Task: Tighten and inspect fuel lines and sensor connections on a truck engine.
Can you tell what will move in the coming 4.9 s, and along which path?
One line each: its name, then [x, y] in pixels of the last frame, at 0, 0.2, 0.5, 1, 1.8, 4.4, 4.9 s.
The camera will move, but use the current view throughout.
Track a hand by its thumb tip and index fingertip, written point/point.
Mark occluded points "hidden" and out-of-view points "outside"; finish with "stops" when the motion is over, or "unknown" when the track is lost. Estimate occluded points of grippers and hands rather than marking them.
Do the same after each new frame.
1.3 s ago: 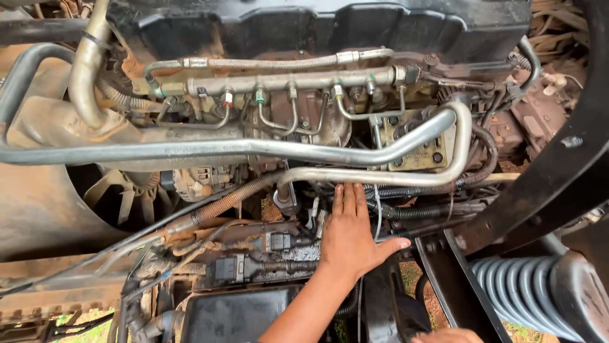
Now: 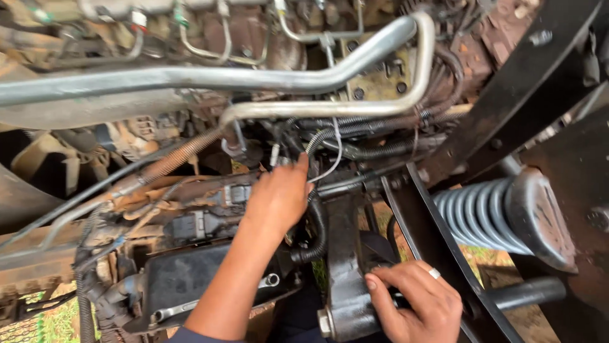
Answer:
white plastic cable tie: [338, 157] [335, 155] [335, 140] [331, 136] [326, 137] [328, 165] [328, 165]
left hand: [306, 188]/[302, 151] [338, 158]/[323, 118] [322, 156]/[327, 115] [335, 141]/[332, 117] [340, 137]/[333, 119] unknown
right hand: [370, 274]/[378, 270] [368, 271]/[377, 268] [376, 281]/[386, 277] [385, 279]/[397, 274] [391, 280]/[404, 278] unknown

